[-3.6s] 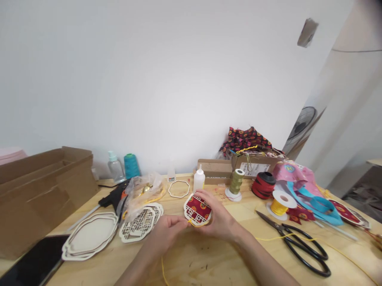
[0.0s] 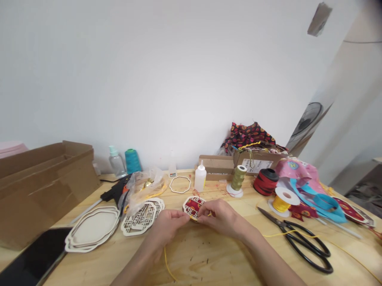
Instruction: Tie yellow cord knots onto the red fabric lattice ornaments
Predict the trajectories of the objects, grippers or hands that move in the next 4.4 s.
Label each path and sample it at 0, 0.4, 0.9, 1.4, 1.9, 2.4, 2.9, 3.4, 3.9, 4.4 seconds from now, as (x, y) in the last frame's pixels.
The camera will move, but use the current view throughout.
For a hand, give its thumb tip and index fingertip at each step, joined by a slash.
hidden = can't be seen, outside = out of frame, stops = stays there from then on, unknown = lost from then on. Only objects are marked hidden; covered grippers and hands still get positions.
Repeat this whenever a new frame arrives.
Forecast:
red fabric wooden lattice ornament: (195, 207) (202, 217) (199, 205) (192, 204) (193, 205) (192, 205) (192, 204) (191, 205) (190, 206) (194, 208)
yellow cord: (193, 218) (197, 212) (191, 215) (192, 215) (194, 216) (193, 215) (191, 214) (191, 213) (191, 215) (193, 212)
left hand: (194, 213)/(193, 221) (193, 213)/(191, 218) (190, 216)/(189, 224) (192, 210)/(191, 222) (190, 210)/(192, 220) (190, 212)/(195, 212) (193, 213)/(197, 216) (192, 214)/(197, 214) (192, 214)/(192, 222) (193, 208)/(192, 219)
right hand: (199, 217)/(201, 221) (204, 209)/(201, 217) (194, 219)/(187, 218) (197, 218)/(190, 217) (205, 209)/(200, 214) (198, 225)/(194, 206) (197, 215)/(194, 216) (197, 212)/(194, 214) (197, 211)/(194, 214) (200, 208)/(200, 210)

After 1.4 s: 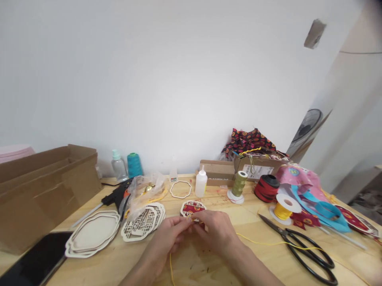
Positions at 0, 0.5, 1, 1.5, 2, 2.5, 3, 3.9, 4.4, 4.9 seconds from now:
left hand: (193, 216)/(192, 229) (191, 216)/(193, 226) (191, 218)/(196, 218) (194, 219)/(197, 223) (193, 220)/(197, 220) (193, 220)/(193, 229) (194, 214)/(193, 225) (190, 225)/(186, 234) (193, 219)/(186, 235) (193, 221)/(199, 225)
right hand: (197, 224)/(191, 223) (206, 215)/(201, 220) (199, 232)/(195, 212) (198, 221)/(195, 223) (198, 218)/(195, 220) (198, 217)/(195, 220) (201, 214)/(201, 216) (188, 226)/(186, 226) (195, 226)/(187, 224) (196, 223)/(196, 227)

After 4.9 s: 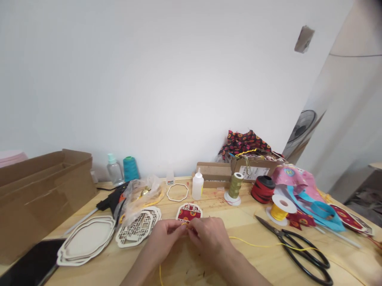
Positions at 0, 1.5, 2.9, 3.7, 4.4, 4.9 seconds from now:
yellow cord: (187, 226) (183, 229) (182, 229) (183, 229) (184, 230) (184, 236)
left hand: (189, 225)/(195, 229) (184, 228)/(188, 219) (183, 230)/(189, 221) (183, 232)/(190, 222) (183, 230)/(191, 233) (183, 227)/(183, 243)
right hand: (192, 227)/(192, 231) (185, 230)/(185, 233) (189, 232)/(187, 234) (188, 231)/(184, 235) (188, 227)/(189, 231) (228, 231)/(221, 222)

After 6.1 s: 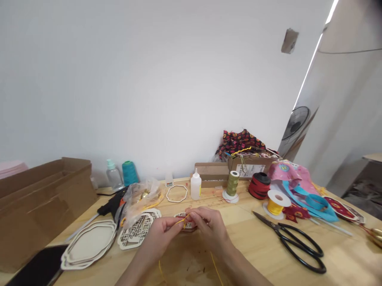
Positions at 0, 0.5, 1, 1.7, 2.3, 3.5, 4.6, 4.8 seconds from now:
red fabric wooden lattice ornament: (187, 222) (184, 226) (194, 232) (185, 223) (187, 224) (185, 224) (184, 227) (184, 228)
left hand: (189, 220)/(194, 228) (180, 217)/(179, 220) (185, 223)/(183, 235) (182, 220)/(183, 233) (185, 223)/(193, 220) (183, 217)/(191, 221) (183, 217)/(186, 229) (181, 217)/(183, 228)
right hand: (193, 211)/(185, 220) (201, 206)/(195, 215) (203, 201)/(197, 207) (195, 216)/(187, 225) (193, 210)/(191, 213) (188, 219)/(186, 226) (190, 220)/(190, 228) (190, 217)/(192, 225)

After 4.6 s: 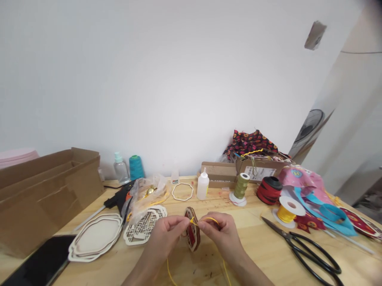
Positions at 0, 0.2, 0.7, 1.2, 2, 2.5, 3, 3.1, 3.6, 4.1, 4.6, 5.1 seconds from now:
red fabric wooden lattice ornament: (192, 230) (192, 231) (192, 226) (195, 219) (193, 220) (192, 223) (194, 223) (194, 223) (194, 224) (193, 224) (191, 215) (186, 216)
yellow cord: (193, 222) (192, 222) (193, 217) (190, 220) (192, 220) (194, 219) (193, 218) (194, 219) (195, 219) (195, 222) (189, 235) (192, 221)
left hand: (192, 218)/(193, 231) (190, 218)/(191, 230) (193, 221)/(198, 224) (195, 224)/(194, 241) (191, 221)/(189, 220) (188, 220)/(189, 217) (190, 221)/(192, 212) (190, 222)/(192, 212) (192, 221)/(194, 217) (193, 218)/(193, 239) (196, 226)/(204, 225) (195, 225)/(202, 230)
right hand: (200, 223)/(199, 231) (200, 219)/(201, 228) (205, 217)/(198, 217) (198, 232)/(187, 222) (198, 226)/(191, 232) (199, 223)/(191, 224) (197, 224)/(192, 225) (198, 224)/(193, 225) (198, 222)/(193, 226) (197, 231)/(189, 235) (196, 245)/(190, 251) (195, 221)/(195, 227)

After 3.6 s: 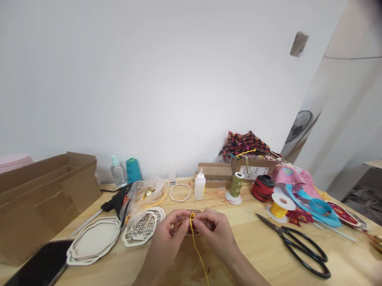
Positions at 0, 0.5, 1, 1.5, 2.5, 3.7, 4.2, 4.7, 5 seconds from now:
red fabric wooden lattice ornament: (192, 222) (191, 222) (189, 213) (184, 215) stops
yellow cord: (192, 218) (193, 220) (187, 232) (190, 219) (192, 219) (190, 218) stops
left hand: (190, 219)/(192, 216) (191, 216)/(191, 236) (193, 223)/(202, 222) (193, 223)/(199, 227) (191, 220)/(198, 218) (189, 217)/(190, 223) (191, 220)/(195, 227) (192, 223)/(199, 218) (189, 220)/(196, 221)
right hand: (195, 220)/(191, 224) (195, 229)/(188, 232) (194, 242)/(188, 247) (193, 219)/(192, 225) (197, 217)/(192, 220) (197, 221)/(192, 224) (194, 222)/(189, 225) (194, 226)/(187, 224) (194, 229)/(183, 224)

